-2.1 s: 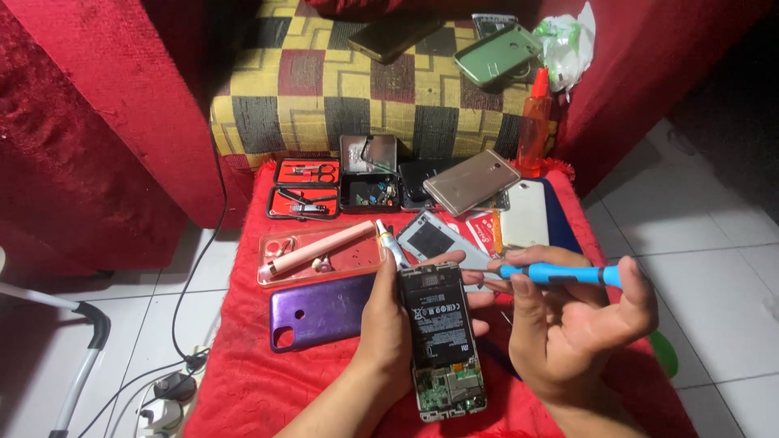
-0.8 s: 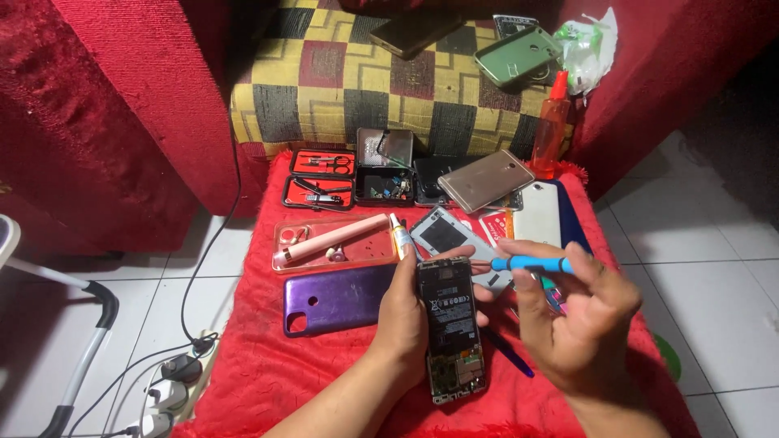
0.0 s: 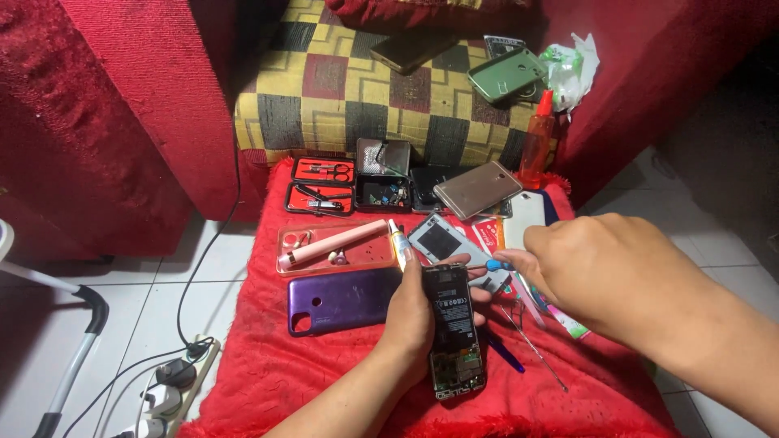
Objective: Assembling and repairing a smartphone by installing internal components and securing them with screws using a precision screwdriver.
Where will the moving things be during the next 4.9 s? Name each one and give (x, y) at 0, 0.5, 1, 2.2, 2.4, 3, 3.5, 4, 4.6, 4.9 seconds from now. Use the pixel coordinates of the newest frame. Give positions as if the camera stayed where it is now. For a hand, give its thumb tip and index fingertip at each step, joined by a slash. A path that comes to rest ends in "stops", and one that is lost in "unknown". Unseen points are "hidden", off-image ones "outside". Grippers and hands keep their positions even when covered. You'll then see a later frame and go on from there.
opened smartphone with exposed battery: (453, 331) (452, 334) (454, 336) (403, 287) (409, 290) (384, 280) (382, 275) (391, 276) stops
blue precision screwdriver: (498, 264) (500, 255) (494, 269) (539, 357) (625, 370) (563, 222) (551, 236) (511, 240) (505, 242) (504, 243)
dark blue toothbrush: (500, 349) (500, 349) (500, 349) (488, 328) (558, 317) (575, 333) hidden hidden hidden hidden
left hand: (405, 251)/(468, 256) (408, 252)/(468, 260) (407, 255)/(464, 259) (375, 222)/(398, 211) (379, 221)/(403, 210) (347, 216)/(387, 194) (333, 202)/(373, 212) (357, 200)/(376, 218) stops
right hand: (509, 262)/(556, 267) (506, 262)/(534, 246) (505, 263)/(542, 265) (522, 379)/(539, 380) (590, 383)/(594, 382) (558, 235)/(560, 214) (534, 244)/(531, 225) (494, 263)/(537, 207) (490, 261)/(524, 211) (489, 260)/(522, 211)

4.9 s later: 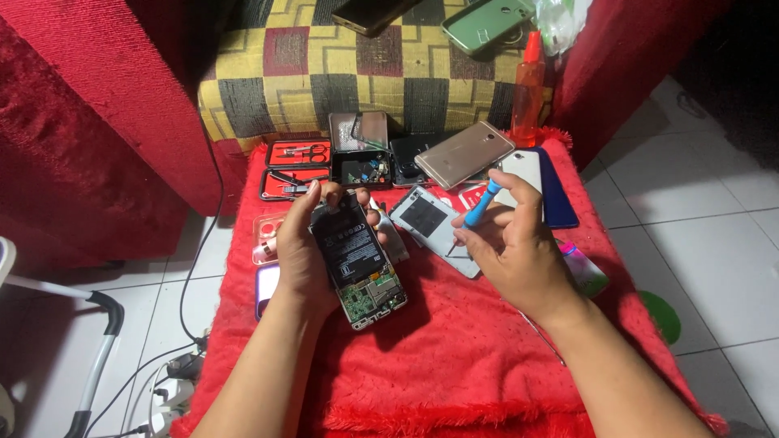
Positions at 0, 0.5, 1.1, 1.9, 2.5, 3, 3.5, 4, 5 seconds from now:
opened smartphone with exposed battery: (358, 259) (383, 289) (421, 315) (420, 314) (422, 317) (423, 316) (419, 316) (426, 311) (423, 310)
blue precision screwdriver: (478, 209) (492, 202) (521, 198) (528, 192) (518, 195) (511, 200) (515, 198) (524, 234) (547, 255)
left hand: (306, 180)/(327, 202) (368, 204)/(387, 221) (424, 236)/(452, 233) (430, 234)/(444, 248) (427, 230)/(442, 245) (428, 231)/(444, 244) (379, 213)/(442, 246) (384, 232)/(437, 212) (380, 228)/(454, 221)
right hand: (464, 231)/(496, 170) (473, 225)/(520, 164) (490, 217)/(566, 164) (496, 210)/(578, 158) (487, 214)/(567, 160) (476, 222)/(555, 166) (479, 222)/(559, 166) (491, 243)/(577, 215) (507, 259)/(608, 248)

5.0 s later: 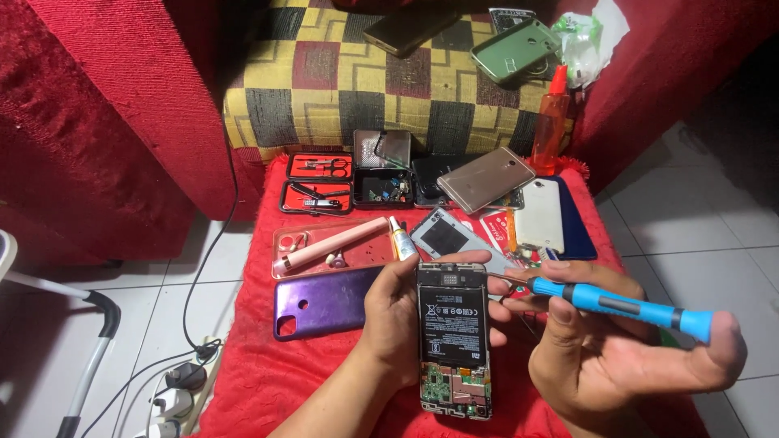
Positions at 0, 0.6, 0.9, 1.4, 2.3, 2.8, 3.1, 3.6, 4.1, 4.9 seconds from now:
blue precision screwdriver: (609, 302) (539, 304) (558, 300) (559, 292) (533, 290) (505, 296) (501, 295) (504, 286) (486, 286) (454, 283)
left hand: (412, 252)/(488, 250) (372, 243)/(489, 250) (368, 244)/(493, 254) (369, 250)/(489, 254) (366, 254)/(482, 252) (367, 254)/(476, 250) (369, 255)/(475, 249) (394, 253)/(470, 239) (417, 267)/(460, 250) (413, 262)/(455, 252)
right hand: (557, 299)/(686, 304) (501, 311)/(595, 312) (513, 305)/(613, 305) (518, 298)/(623, 290) (499, 302)/(581, 296) (477, 303)/(549, 295) (476, 303)/(547, 294) (494, 310)/(527, 288) (501, 309)/(515, 272) (473, 279)/(515, 282)

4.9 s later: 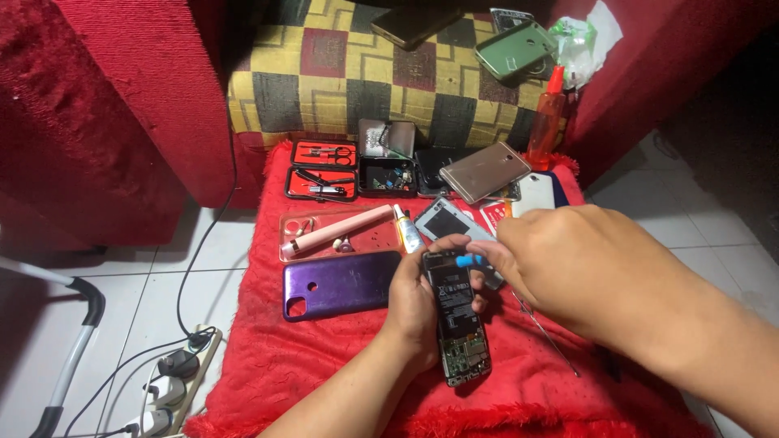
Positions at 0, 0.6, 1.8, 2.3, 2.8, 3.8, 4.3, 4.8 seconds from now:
opened smartphone with exposed battery: (456, 316) (454, 318) (455, 317) (455, 317) (375, 260) (438, 303) (437, 305) (453, 327)
blue precision screwdriver: (469, 260) (460, 262) (464, 249) (560, 217) (551, 223) (540, 223) (536, 226) (574, 220)
left hand: (423, 245)/(463, 236) (424, 248)/(462, 236) (428, 249)/(462, 238) (408, 230)/(467, 235) (369, 188)/(383, 181) (449, 231)/(456, 228) (445, 231)/(456, 225) (475, 257)/(488, 252)
right hand: (487, 256)/(524, 261) (476, 255)/(516, 256) (467, 257)/(488, 239) (555, 238)/(550, 212) (530, 250)/(574, 187) (523, 252)/(560, 191) (521, 251)/(558, 192) (550, 243)/(616, 185)

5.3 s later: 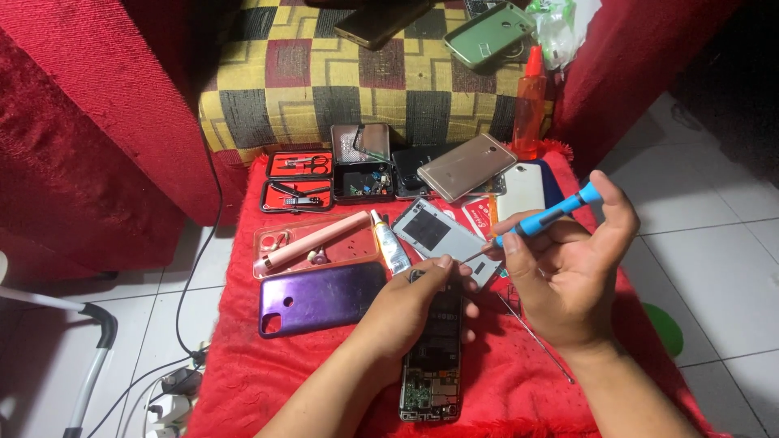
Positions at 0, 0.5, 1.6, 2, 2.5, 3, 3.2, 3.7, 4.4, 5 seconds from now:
opened smartphone with exposed battery: (432, 348) (432, 346) (435, 328) (431, 327) (431, 324) (431, 327) (431, 326) (426, 319) (429, 327) (425, 327)
blue precision screwdriver: (539, 220) (533, 222) (521, 262) (507, 266) (524, 265) (512, 268) (507, 265) (482, 257) (474, 257) (471, 254)
left hand: (444, 256)/(469, 271) (445, 259)/(466, 274) (360, 235)/(446, 232) (339, 239)/(445, 233) (339, 240)/(441, 232) (340, 240)/(441, 232) (339, 239)/(441, 232) (346, 239)/(432, 229) (365, 239)/(440, 236) (351, 240)/(436, 235)
right hand: (511, 248)/(588, 180) (504, 248)/(579, 182) (484, 279)/(568, 245) (474, 281)/(548, 257) (493, 276)/(566, 264) (485, 277)/(551, 266) (481, 277)/(544, 264) (484, 281)/(529, 251) (490, 269)/(528, 254) (491, 270)/(526, 256)

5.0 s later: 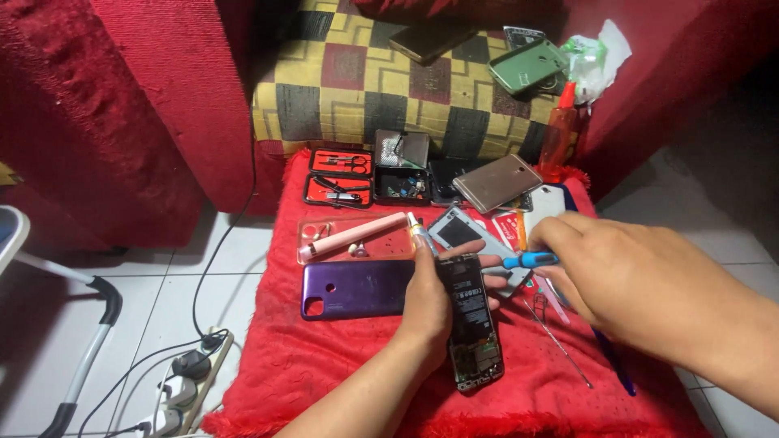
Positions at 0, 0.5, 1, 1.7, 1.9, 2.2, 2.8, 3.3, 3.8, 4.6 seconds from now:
opened smartphone with exposed battery: (469, 322) (470, 328) (472, 324) (481, 330) (476, 330) (426, 286) (433, 282) (489, 348) stops
blue precision screwdriver: (526, 260) (516, 271) (526, 261) (617, 213) (606, 199) (557, 242) (558, 236) (605, 237) (595, 240) (593, 242)
left hand: (412, 236)/(482, 242) (406, 237)/(485, 243) (412, 235)/(488, 245) (428, 233)/(510, 254) (421, 229)/(500, 253) (414, 209)/(430, 198) (410, 202)/(423, 215) (499, 263)/(519, 274) (497, 264)/(511, 284) (497, 264)/(508, 283)
right hand: (543, 276)/(576, 268) (539, 275)/(567, 268) (541, 273)/(560, 259) (611, 239)/(604, 213) (614, 208)/(603, 192) (535, 262)/(598, 202) (537, 262)/(584, 210) (562, 261)/(647, 214) (552, 268)/(637, 218) (551, 270)/(636, 222)

